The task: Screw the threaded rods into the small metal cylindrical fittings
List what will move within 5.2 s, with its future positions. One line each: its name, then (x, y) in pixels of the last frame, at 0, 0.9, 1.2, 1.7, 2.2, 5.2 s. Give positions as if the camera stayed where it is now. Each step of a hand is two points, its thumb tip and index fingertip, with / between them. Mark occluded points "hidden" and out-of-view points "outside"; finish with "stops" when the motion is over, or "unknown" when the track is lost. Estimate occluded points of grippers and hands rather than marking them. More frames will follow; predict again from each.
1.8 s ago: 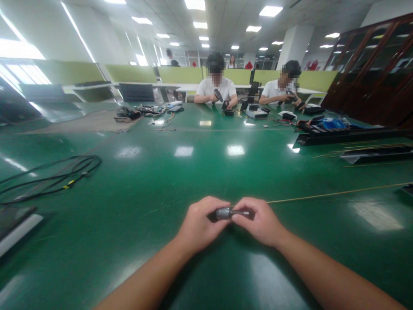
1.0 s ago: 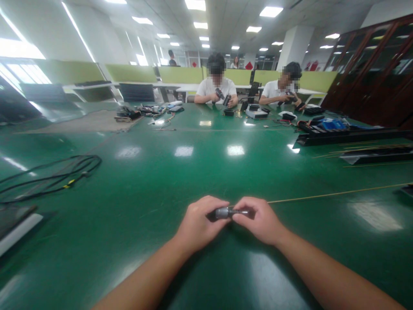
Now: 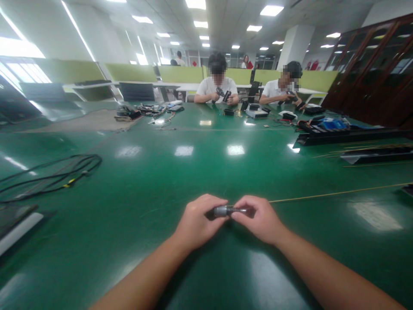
left hand: (227, 215)/(228, 206) (222, 212)/(224, 202) (221, 210)/(223, 201) stops
right hand: (234, 214)/(234, 214) (235, 212)/(235, 211) (236, 211)/(235, 210) (236, 210)/(236, 209) (237, 209)/(237, 207) (222, 238)/(223, 231)

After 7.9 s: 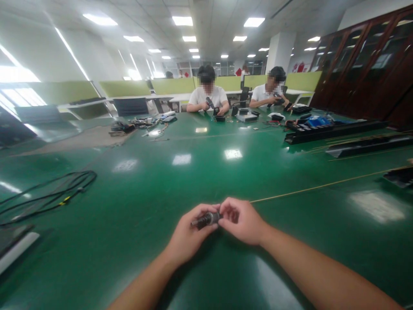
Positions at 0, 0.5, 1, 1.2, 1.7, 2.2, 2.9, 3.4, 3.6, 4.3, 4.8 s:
metal cylindrical fitting with threaded rod: (208, 220) (210, 217) (214, 218) stops

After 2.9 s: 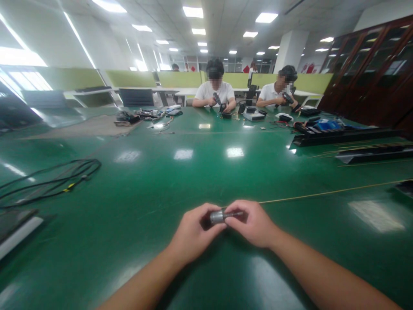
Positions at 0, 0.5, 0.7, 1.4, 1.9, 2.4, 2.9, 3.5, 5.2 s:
metal cylindrical fitting with threaded rod: (223, 216) (222, 216) (222, 216) (222, 216) (220, 214) (221, 214) (219, 213) (217, 210) (190, 185)
left hand: (224, 224)/(223, 214) (224, 224)/(223, 214) (224, 223)/(223, 214) (224, 224)/(222, 213) (221, 223)/(220, 211) (221, 223)/(220, 210) (219, 221)/(218, 208) (217, 217)/(216, 204) (191, 188)/(195, 190)
right hand: (227, 220)/(224, 217) (227, 221)/(224, 217) (228, 221)/(224, 216) (227, 220)/(225, 216) (228, 220)/(225, 216) (228, 219)/(227, 216) (229, 217)/(229, 215) (231, 214)/(232, 213) (237, 197)/(239, 202)

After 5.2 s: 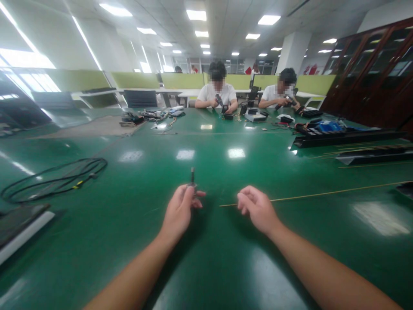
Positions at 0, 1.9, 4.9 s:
right hand: (238, 195)/(239, 201) (216, 227)/(218, 223) (217, 247)/(216, 241)

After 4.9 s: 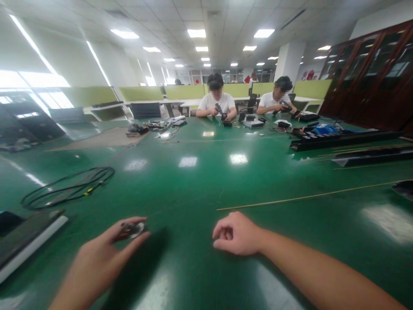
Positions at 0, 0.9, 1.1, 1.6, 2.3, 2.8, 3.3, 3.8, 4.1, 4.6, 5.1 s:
metal cylindrical fitting with threaded rod: (134, 228) (219, 218) (220, 217) (219, 215) (221, 210) (220, 211) (222, 214) stops
left hand: (147, 232)/(145, 222) (223, 219)/(227, 206) (224, 220)/(226, 205) (225, 221)/(226, 209) (229, 222)/(224, 216) (223, 216)/(220, 208) (221, 217)/(224, 211) (220, 215)/(220, 212) (220, 217)/(220, 212) stops
right hand: (214, 247)/(214, 242) (227, 213)/(224, 200) (227, 213)/(225, 199) (227, 212)/(225, 199) (228, 213)/(223, 200) (229, 215)/(225, 203) (232, 220)/(226, 211) (229, 219)/(224, 212) (228, 217)/(223, 214) (226, 218)/(223, 215) (224, 219)/(224, 217)

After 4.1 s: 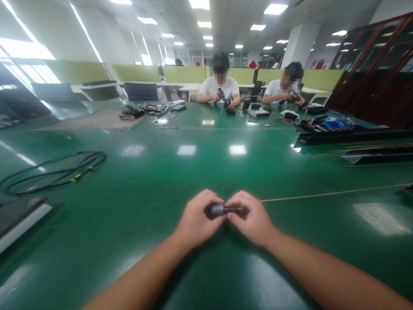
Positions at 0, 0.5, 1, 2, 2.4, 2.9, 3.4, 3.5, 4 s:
metal cylindrical fitting with threaded rod: (223, 209) (224, 210) (223, 210) (223, 209) (222, 209) (221, 208) (219, 205) stops
left hand: (223, 213)/(224, 208) (222, 213)/(224, 207) (221, 215)/(225, 208) (222, 211)/(224, 206) (221, 212)/(224, 206) (221, 210)/(222, 205) (220, 208)/(220, 202) stops
right hand: (231, 214)/(226, 210) (229, 214)/(226, 212) (227, 215)/(227, 213) (228, 212)/(228, 211) (228, 213)/(228, 211) (227, 212)/(228, 209) (229, 209)/(229, 207) (229, 208)/(230, 207) (230, 205)/(231, 206)

